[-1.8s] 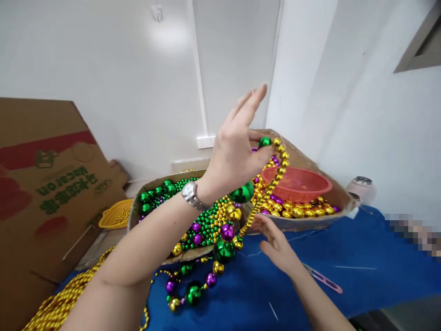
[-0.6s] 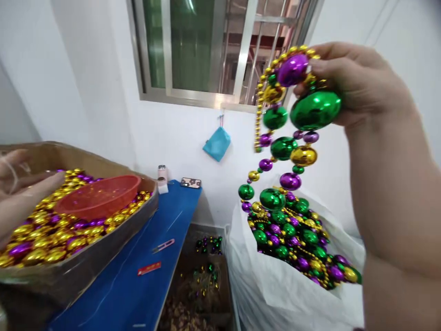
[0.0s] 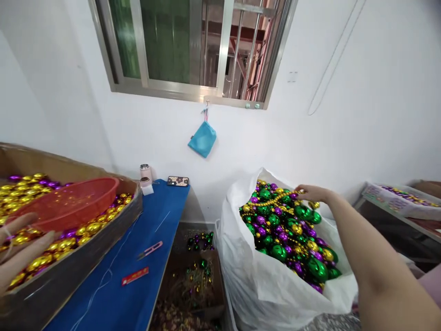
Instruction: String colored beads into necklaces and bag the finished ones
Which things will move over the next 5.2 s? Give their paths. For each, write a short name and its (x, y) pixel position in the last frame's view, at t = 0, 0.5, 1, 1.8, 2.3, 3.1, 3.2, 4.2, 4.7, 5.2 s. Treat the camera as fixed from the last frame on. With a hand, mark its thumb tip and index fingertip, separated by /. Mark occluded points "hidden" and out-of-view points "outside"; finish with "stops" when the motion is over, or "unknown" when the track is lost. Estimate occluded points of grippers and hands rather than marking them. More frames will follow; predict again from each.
right hand: (289, 188)/(290, 188) (154, 201)/(149, 200) outside outside outside outside outside outside outside outside

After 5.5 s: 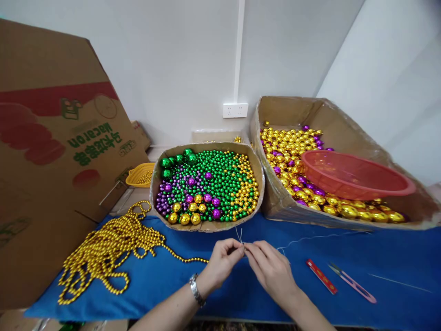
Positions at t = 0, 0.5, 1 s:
right hand: (251, 251)/(243, 246) (254, 243)/(249, 246) (263, 239)/(260, 240)

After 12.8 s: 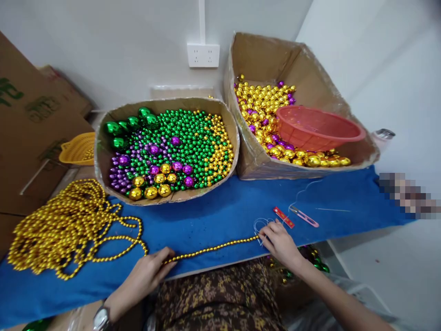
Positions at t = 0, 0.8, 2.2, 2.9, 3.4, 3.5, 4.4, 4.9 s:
long strand of small gold beads: (65, 228) (42, 235) (73, 215) (47, 229) (40, 231) (46, 230) (113, 218) (113, 218)
short strand of small gold beads: hidden hidden (270, 182) (287, 180) stops
pink thread snips: (305, 217) (305, 217) (305, 217) (236, 214) (243, 204) (255, 201) (252, 204) (291, 232)
piece of white thread: (265, 225) (263, 225) hidden (271, 193) (271, 193) (271, 193) (271, 193) hidden
left hand: (173, 262)/(175, 260) (164, 262)/(168, 263) (146, 217)/(141, 220) (154, 215)/(147, 226) (162, 217)/(160, 223) (171, 217)/(170, 221) (248, 209)/(247, 214) (321, 228)/(321, 233)
right hand: (261, 231)/(260, 236) (259, 238)/(259, 236) (296, 189)/(298, 184) (238, 214)/(234, 207) (239, 205)/(237, 198) (255, 201)/(251, 195) (251, 203)/(251, 200) unknown

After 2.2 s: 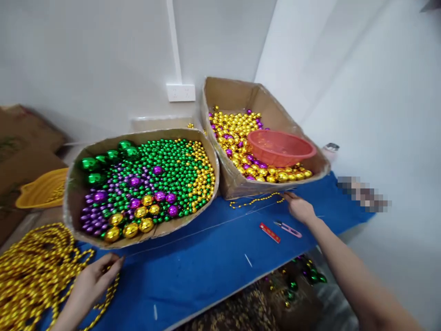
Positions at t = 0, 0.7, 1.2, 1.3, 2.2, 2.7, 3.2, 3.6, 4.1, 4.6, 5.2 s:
long strand of small gold beads: (38, 274) (0, 300) outside outside (3, 300) stops
short strand of small gold beads: (256, 200) (271, 195) (271, 195) (271, 195) (271, 195) (271, 195) (271, 195) (271, 195) (276, 194) (230, 212) (221, 214)
pink thread snips: (289, 229) (226, 239) (233, 226) (244, 222) (242, 225) (282, 250) (343, 289) (328, 283) (306, 243) (292, 237) (292, 237)
long beading needle: (314, 217) (314, 217) (314, 217) (314, 217) (314, 217) (314, 217) (314, 217) (314, 217) (314, 217) (314, 217) (290, 218)
left hand: (128, 259)/(122, 264) (137, 256)/(129, 270) (147, 255)/(144, 264) (157, 253)/(156, 258) (236, 233)/(236, 238) (304, 243)/(306, 247) (315, 261)/(314, 267) (321, 267)/(320, 273) (299, 210)/(297, 213) (226, 159)/(225, 158) (241, 219)/(238, 223)
right hand: (279, 204)/(280, 198) (229, 238)/(224, 231) (229, 228)/(226, 221) (244, 221)/(240, 215) (240, 224)/(240, 220) unknown

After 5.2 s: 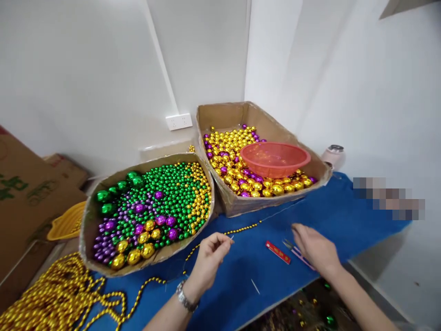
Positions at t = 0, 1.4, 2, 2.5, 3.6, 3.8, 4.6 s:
short strand of small gold beads: (224, 234) (217, 236) (219, 235) (230, 234) (277, 217) (273, 219) (271, 221)
long beading needle: (295, 234) (241, 253) (236, 259) (251, 222) (250, 166) (248, 183) (202, 239)
left hand: (231, 240)/(231, 244) (231, 250)/(233, 254) (230, 246)/(231, 250) (211, 257)/(216, 256) (177, 235)/(178, 234) (180, 229)/(181, 229) (171, 225)/(174, 220)
right hand: (297, 233)/(292, 232) (248, 258)/(239, 252) (239, 263)/(230, 258) (243, 223)/(238, 226) (251, 179)/(247, 177) (245, 192)/(241, 189) (217, 252)/(210, 250)

